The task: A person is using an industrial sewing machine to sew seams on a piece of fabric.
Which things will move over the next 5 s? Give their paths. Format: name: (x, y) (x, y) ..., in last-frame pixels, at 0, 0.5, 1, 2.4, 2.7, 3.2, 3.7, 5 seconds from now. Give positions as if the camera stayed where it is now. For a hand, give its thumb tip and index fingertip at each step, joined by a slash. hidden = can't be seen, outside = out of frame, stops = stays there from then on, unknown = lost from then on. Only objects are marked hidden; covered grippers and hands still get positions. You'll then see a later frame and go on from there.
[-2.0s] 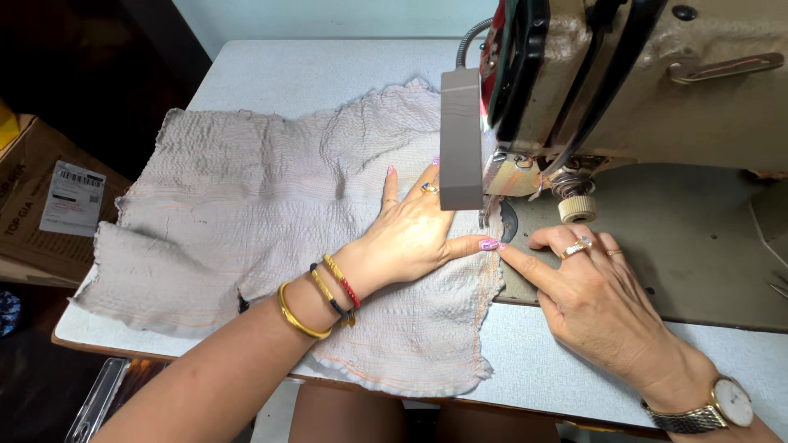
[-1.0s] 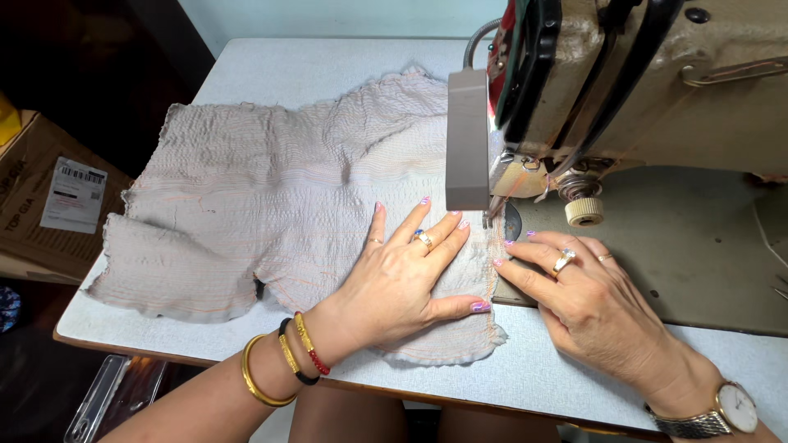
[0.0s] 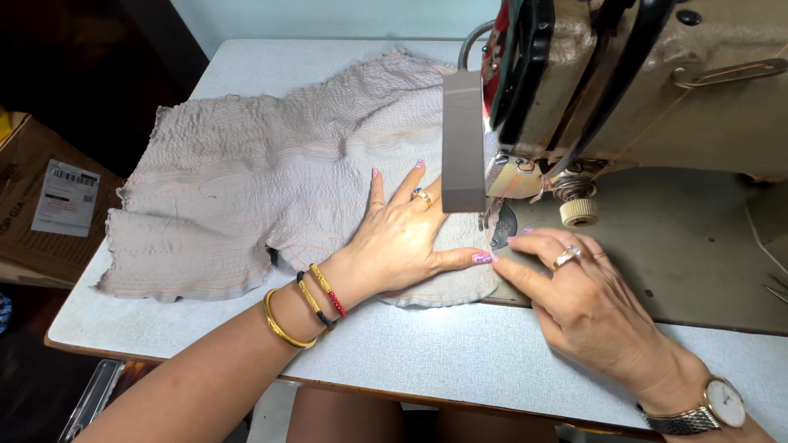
grey quilted fabric piece: (313, 182) (314, 167) (319, 141) (293, 261) (348, 320) (541, 352) (570, 361) (594, 326)
left hand: (483, 260)/(474, 178) (464, 232)/(470, 171) (461, 208)/(472, 157) (383, 321)/(312, 332) (384, 241)/(373, 240) (443, 358)/(449, 297) (479, 382)/(476, 310) (499, 310)/(488, 235)
right hand: (544, 280)/(499, 257) (547, 281)/(493, 259) (548, 283)/(489, 247) (452, 328)/(422, 326) (498, 348)/(504, 365) (605, 277)/(607, 278) (597, 266)/(599, 260) (589, 189)/(593, 194)

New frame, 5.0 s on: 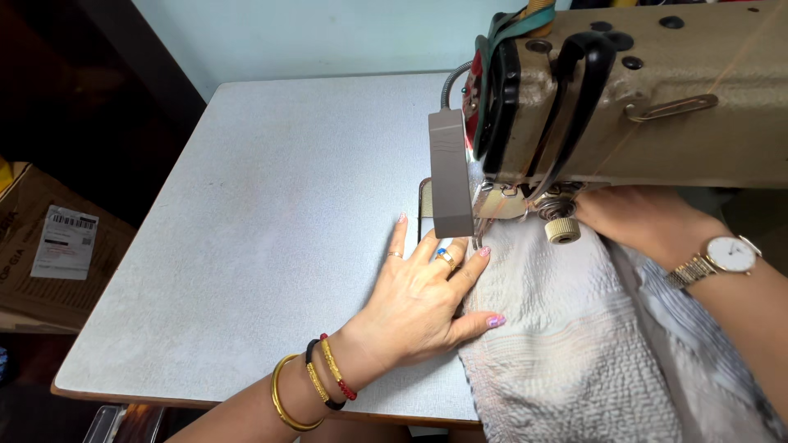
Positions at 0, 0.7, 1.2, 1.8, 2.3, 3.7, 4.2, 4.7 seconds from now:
grey quilted fabric piece: (591, 332) (610, 313) (613, 307) (614, 305) (608, 309) (624, 269) (626, 255) (610, 246)
left hand: (500, 323)/(484, 253) (493, 335)/(486, 268) (495, 333)/(492, 270) (501, 328)/(475, 290) (493, 308)/(474, 271) (497, 306)/(466, 290) (472, 277)/(469, 261) (475, 294)/(471, 284)
right hand: (574, 203)/(577, 207) (536, 325)/(514, 278) (540, 300)/(514, 257) (535, 266)/(507, 227) (529, 230)/(506, 210) (509, 260)/(492, 221) (510, 263)/(509, 220) (646, 293)/(622, 210)

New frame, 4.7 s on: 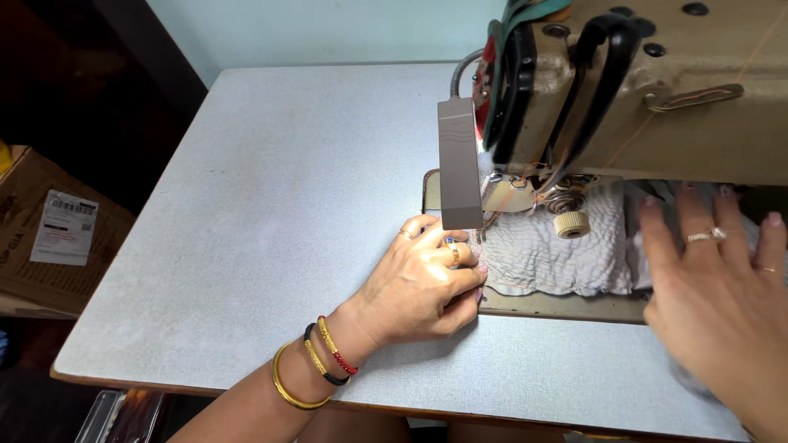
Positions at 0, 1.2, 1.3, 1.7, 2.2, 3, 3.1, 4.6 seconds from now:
grey quilted fabric piece: (622, 246) (650, 244) (654, 243) (648, 234) (602, 210) (351, 278) (345, 284) (348, 290)
left hand: (480, 292)/(476, 282) (457, 190)/(462, 168) (473, 166)/(472, 112) (490, 160)/(480, 118) (442, 157)/(432, 146) (468, 385)/(476, 294) (481, 391)/(488, 297) (502, 322)/(457, 234)
right hand: (655, 294)/(634, 209) (506, 290)/(502, 222) (505, 286)/(501, 223) (507, 289)/(508, 251) (508, 299)/(534, 286) (535, 285)/(502, 251) (537, 287)/(499, 252) (541, 288)/(503, 266)

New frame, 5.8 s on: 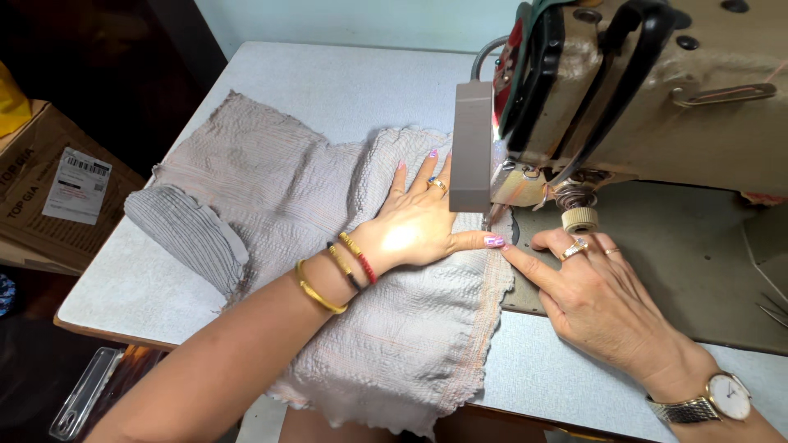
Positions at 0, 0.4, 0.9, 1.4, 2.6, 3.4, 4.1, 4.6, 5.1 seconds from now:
grey quilted fabric piece: (339, 246) (338, 247) (332, 257) (332, 251) (343, 205) (341, 192) (349, 166) (357, 144) (363, 130)
left hand: (499, 245)/(478, 161) (498, 332)/(486, 266) (512, 332)/(479, 256) (506, 307)/(471, 228) (501, 245)/(499, 182) (490, 305)/(469, 222) (496, 265)/(491, 189) (495, 265)/(494, 171) (489, 251)/(494, 150)
right hand: (542, 278)/(504, 248) (539, 279)/(507, 254) (542, 280)/(509, 256) (541, 279)/(509, 259) (553, 277)/(510, 243) (544, 279)/(506, 255) (556, 277)/(512, 241) stops

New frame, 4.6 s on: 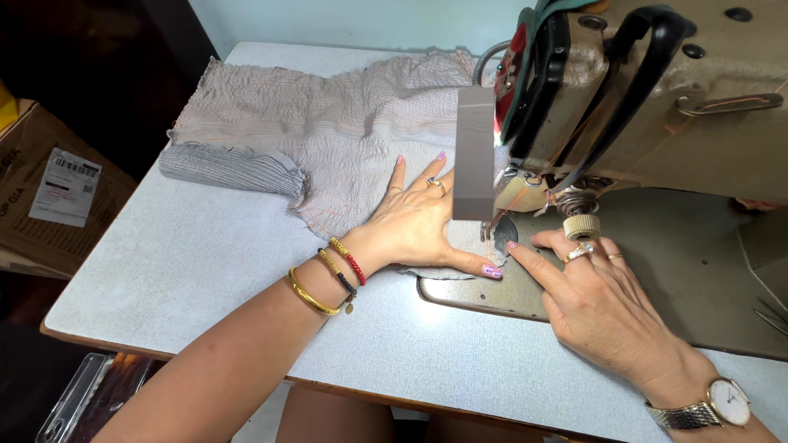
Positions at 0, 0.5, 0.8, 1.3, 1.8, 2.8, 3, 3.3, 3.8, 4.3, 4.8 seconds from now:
grey quilted fabric piece: (355, 148) (361, 133) (358, 127) (350, 127) (298, 256) (446, 345) (526, 363) (566, 373) (581, 368) (597, 352) (611, 344)
left hand: (495, 271)/(493, 175) (488, 256)/(492, 155) (474, 235)/(485, 159) (330, 160)/(304, 116) (358, 367)/(279, 367) (395, 330)/(423, 275) (426, 366)/(441, 297) (452, 382)/(460, 322) (463, 377)/(472, 318) (482, 364)/(490, 302) (497, 332)/(499, 271)
right hand: (559, 284)/(514, 247) (556, 283)/(514, 249) (557, 282)/(515, 249) (543, 289)/(503, 268) (462, 310)/(497, 287) (570, 354)/(608, 377) (623, 312)/(633, 320) (633, 264)/(640, 283) (633, 246)/(635, 259) (632, 212)/(643, 221) (610, 176)/(628, 174)

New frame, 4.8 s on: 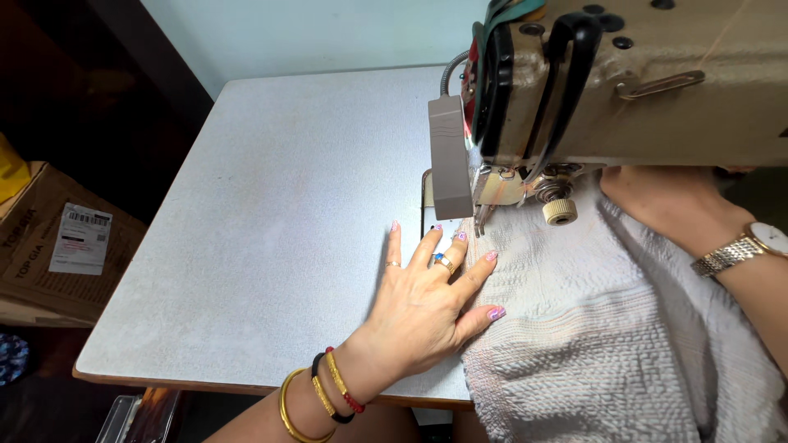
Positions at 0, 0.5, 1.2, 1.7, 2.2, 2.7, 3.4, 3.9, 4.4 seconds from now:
grey quilted fabric piece: (609, 314) (619, 299) (626, 290) (624, 287) (623, 278) (629, 272) (626, 269) (630, 254) (637, 241)
left hand: (499, 315)/(494, 258) (496, 283)/(496, 233) (508, 334)/(488, 286) (494, 311)/(481, 265) (481, 282)/(474, 243) (504, 309)/(473, 273) (481, 277)/(479, 249) (492, 294)/(484, 268) (485, 272)/(483, 244)
right hand: (588, 156)/(604, 152) (567, 172)/(578, 149) (524, 315)/(513, 251) (519, 295)/(510, 233) (513, 268)/(509, 211) (515, 266)/(505, 235) (511, 232)/(498, 203) (522, 264)/(506, 219) (518, 239)/(503, 201)

